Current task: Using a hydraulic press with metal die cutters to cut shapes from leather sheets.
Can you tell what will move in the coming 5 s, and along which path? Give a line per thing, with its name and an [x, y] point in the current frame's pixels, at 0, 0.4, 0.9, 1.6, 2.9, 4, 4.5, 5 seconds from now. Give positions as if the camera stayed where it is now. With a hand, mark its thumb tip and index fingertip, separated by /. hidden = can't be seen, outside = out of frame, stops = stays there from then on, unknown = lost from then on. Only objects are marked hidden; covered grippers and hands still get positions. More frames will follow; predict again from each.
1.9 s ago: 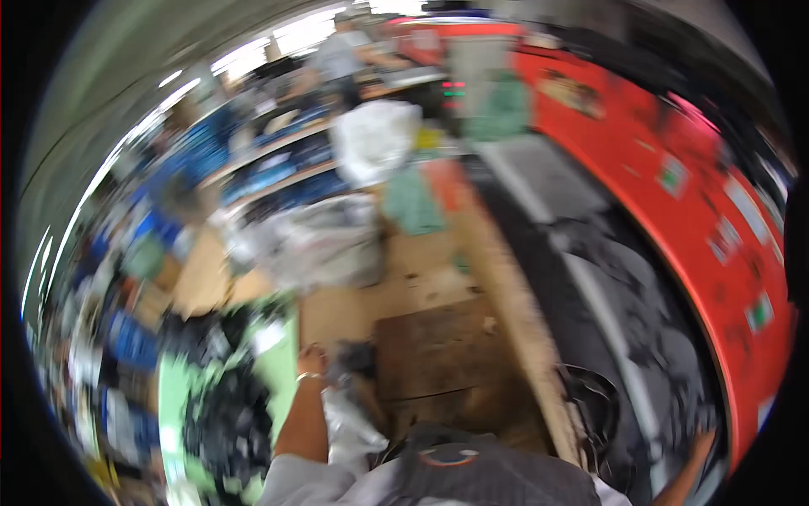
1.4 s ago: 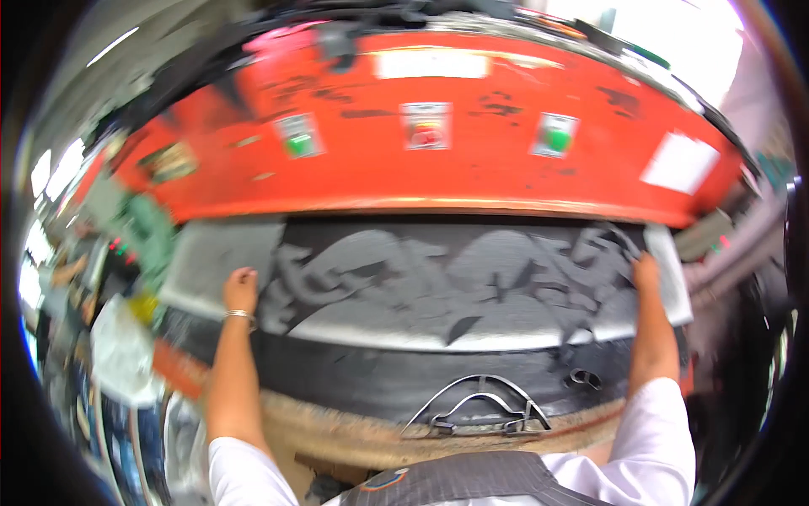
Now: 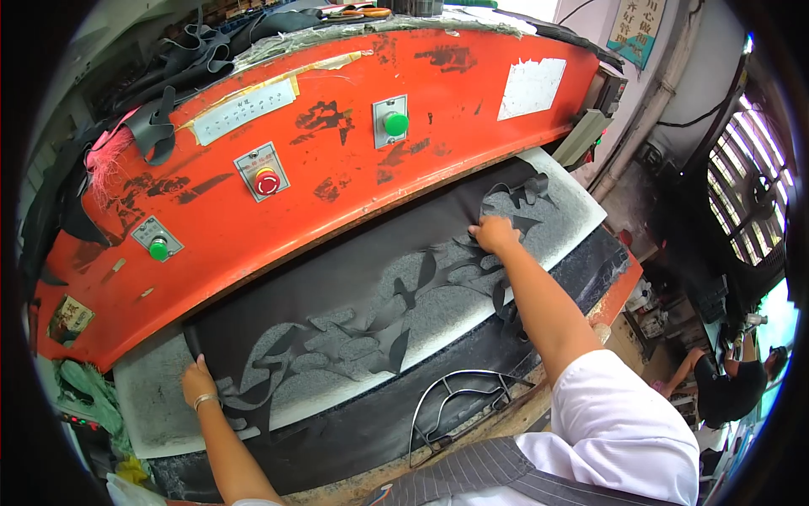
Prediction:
large curved metal cutting die: [463, 407] [463, 407] [463, 407] [463, 407] [516, 432] [260, 368] stops
black leather sheet: [360, 297] [364, 297] [357, 285] [388, 305] [359, 368] stops
left hand: [198, 354]/[198, 371] [207, 395]/[207, 412] [192, 396]/[177, 401] [296, 472]/[261, 457] [240, 404]/[229, 387] [233, 398]/[227, 391] [220, 380]/[211, 370] [221, 383]/[210, 375]
right hand: [470, 230]/[481, 225] [491, 258]/[498, 255] [580, 265]/[587, 262] [571, 209]/[583, 209] [533, 408]/[532, 410] [303, 402]/[282, 392] [297, 394]/[300, 376] [296, 394]/[298, 373]

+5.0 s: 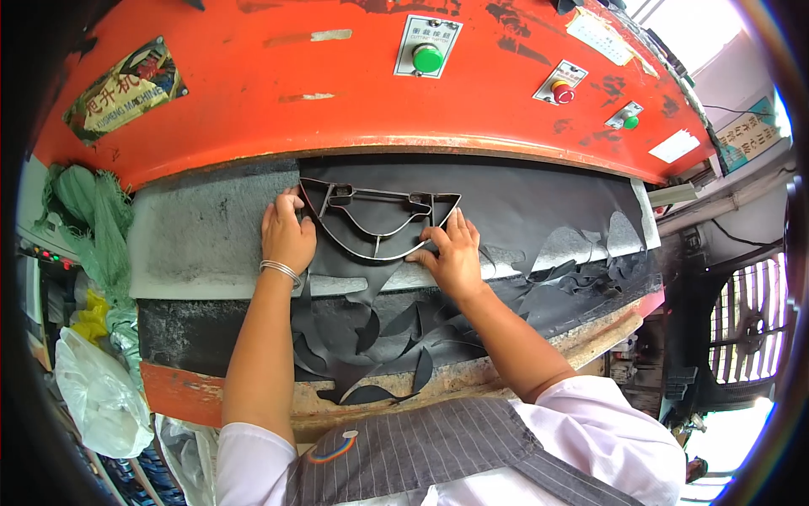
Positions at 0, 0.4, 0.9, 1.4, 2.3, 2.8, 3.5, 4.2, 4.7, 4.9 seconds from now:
large curved metal cutting die: [378, 221] [379, 245] hidden hidden [395, 242] [440, 209] [433, 212] [436, 242] stops
sliding press table with white cutting board: [423, 314] [423, 314] [423, 314] [414, 268] [435, 329] [435, 329] [435, 329] [435, 329] [435, 329] [455, 297]
left hand: [303, 219]/[296, 203] [297, 245]/[290, 237] [536, 252]/[506, 274] [417, 395]/[404, 396] [377, 337]/[365, 306] [356, 255]/[343, 227] [344, 241]/[339, 235] [352, 254]/[341, 242] [472, 336]/[445, 351] [454, 409]/[441, 405]
right hand: [410, 257]/[425, 233] [532, 227]/[560, 198] [697, 194]/[708, 195] [464, 405]/[460, 383] [363, 241]/[357, 230] [478, 196]/[482, 195] [492, 257]/[499, 216] [559, 227]/[581, 195] [574, 272]/[608, 236] [486, 422]/[486, 388]

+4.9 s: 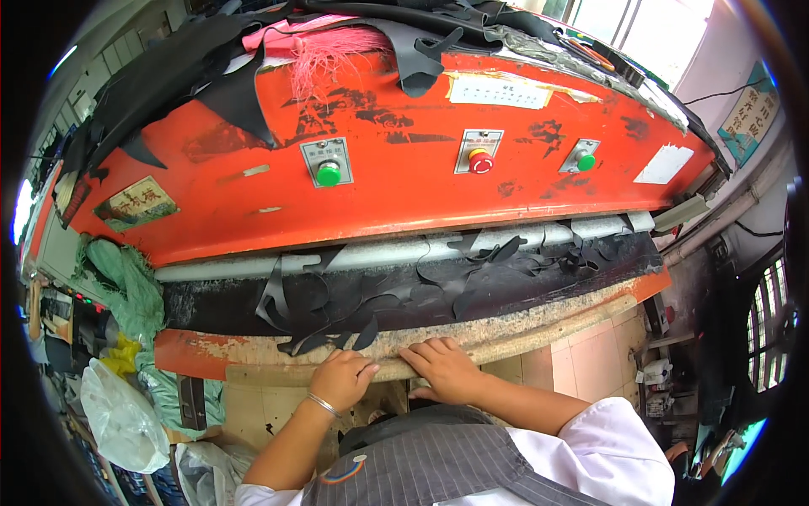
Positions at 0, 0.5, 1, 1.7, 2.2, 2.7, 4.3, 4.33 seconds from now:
large curved metal cutting die: [374, 241] [374, 241] [387, 218] [419, 238] [452, 210] [455, 215] hidden hidden
sliding press table with white cutting board: [417, 297] [402, 299] [422, 317] [422, 317] [422, 317] [422, 317] [435, 290] [436, 290]
left hand: [378, 367]/[373, 366] [374, 372]/[368, 370] [360, 201]/[359, 196] [381, 288]/[372, 268] [427, 247]/[409, 225] [436, 253]/[425, 234] [477, 353]/[470, 340] [477, 352]/[470, 341]
right hand: [413, 390]/[404, 351] [412, 379]/[406, 361] [347, 341]/[340, 322] [408, 273]/[399, 237] [470, 242]/[458, 187] [483, 249]/[487, 223] [499, 361]/[491, 334] [500, 359]/[491, 335]

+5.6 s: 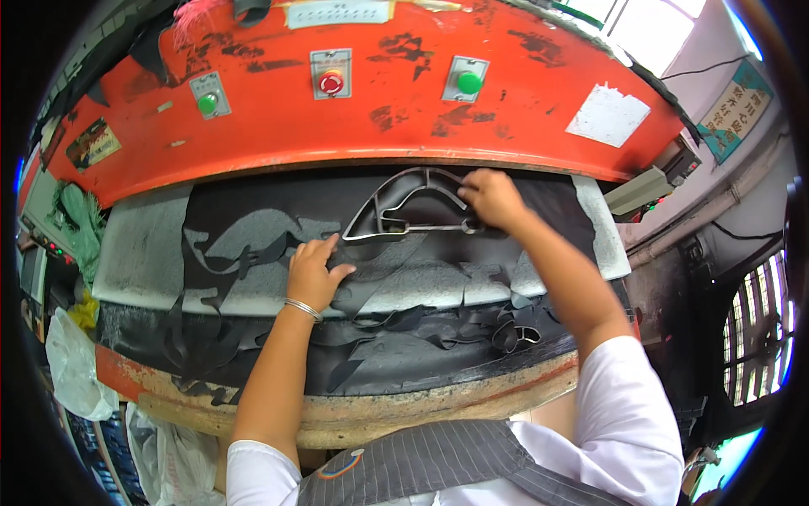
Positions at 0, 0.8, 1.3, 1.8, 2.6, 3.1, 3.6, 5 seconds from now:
large curved metal cutting die: [415, 205] [411, 223] [412, 228] hidden hidden [410, 222] [411, 239] outside
sliding press table with white cutting board: [367, 342] [367, 342] [367, 342] [367, 342] [384, 337] [400, 335] outside outside
left hand: [351, 269]/[338, 239] [335, 245]/[329, 239] [340, 245]/[336, 241] [239, 254]/[239, 252] [376, 409]/[366, 403] [388, 406]/[378, 408] [360, 353]/[358, 349] outside
right hand: [462, 190]/[465, 185] [469, 261]/[473, 220] [466, 262]/[472, 223] [497, 243]/[520, 228] [411, 418]/[408, 398] [435, 272]/[455, 227] [452, 249]/[461, 205] [406, 492]/[364, 496]

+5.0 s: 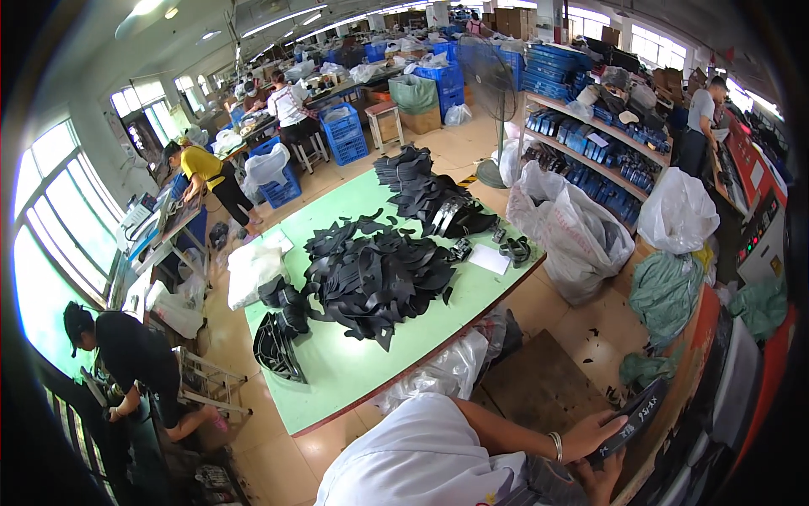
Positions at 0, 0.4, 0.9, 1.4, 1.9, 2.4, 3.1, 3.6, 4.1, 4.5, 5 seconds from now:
large curved metal cutting die: [628, 424] [617, 446] [611, 443] [636, 434] [636, 425] hidden hidden hidden hidden hidden hidden
sliding press table with white cutting board: [683, 411] [683, 411] [683, 411] [683, 411] [683, 411] [683, 411] [683, 411] [683, 411] [683, 411] [683, 411] outside
bunch of black cut leather pieces: hidden hidden [568, 423] [436, 404] [405, 232] hidden hidden hidden hidden hidden hidden
left hand: [625, 415]/[625, 424] [600, 447]/[595, 448] [558, 436]/[554, 445] [445, 380]/[445, 389] [407, 236]/[399, 228] [674, 331]/[672, 329] outside outside outside unknown
right hand: [581, 462]/[603, 436] [572, 475]/[581, 461] [580, 488]/[584, 477] [612, 481]/[618, 466] [608, 458]/[606, 454] outside unknown

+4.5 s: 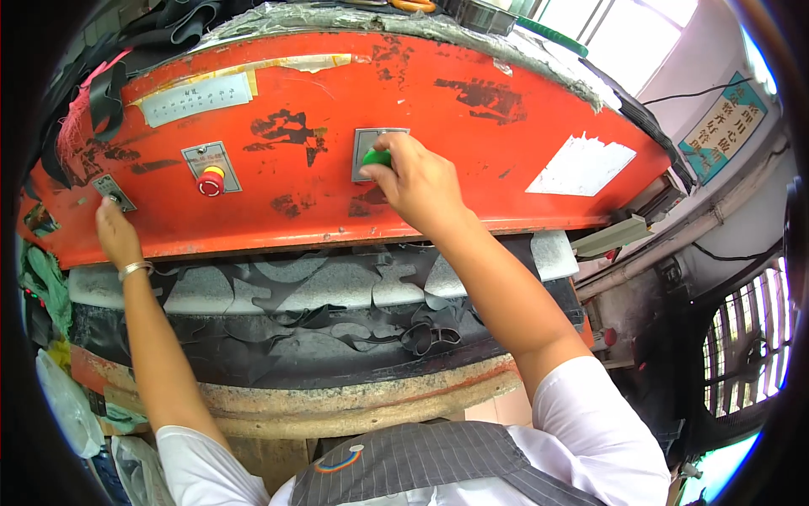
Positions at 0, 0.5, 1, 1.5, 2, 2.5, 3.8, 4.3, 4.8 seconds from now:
large curved metal cutting die: [421, 227] [421, 227] [421, 227] [409, 218] [438, 194] [444, 205] hidden hidden hidden
sliding press table with white cutting board: [322, 339] [343, 343] [384, 334] [374, 330] [374, 330] [374, 330] [374, 330] [374, 330] [389, 307]
left hand: [105, 200]/[113, 201] [362, 405]/[352, 407] [389, 400]/[372, 403] [411, 281]/[404, 258] [390, 244]/[381, 225] [383, 225]/[378, 220] [112, 210]/[90, 209] [325, 374]/[320, 371] [364, 382]/[353, 388]
right hand: [367, 184]/[383, 151] [457, 403]/[450, 374] [469, 395]/[462, 376] [373, 233]/[370, 233] [475, 171]/[477, 170] [488, 221]/[491, 188] [361, 176]/[381, 146] [419, 362]/[419, 332] [435, 397]/[431, 377]

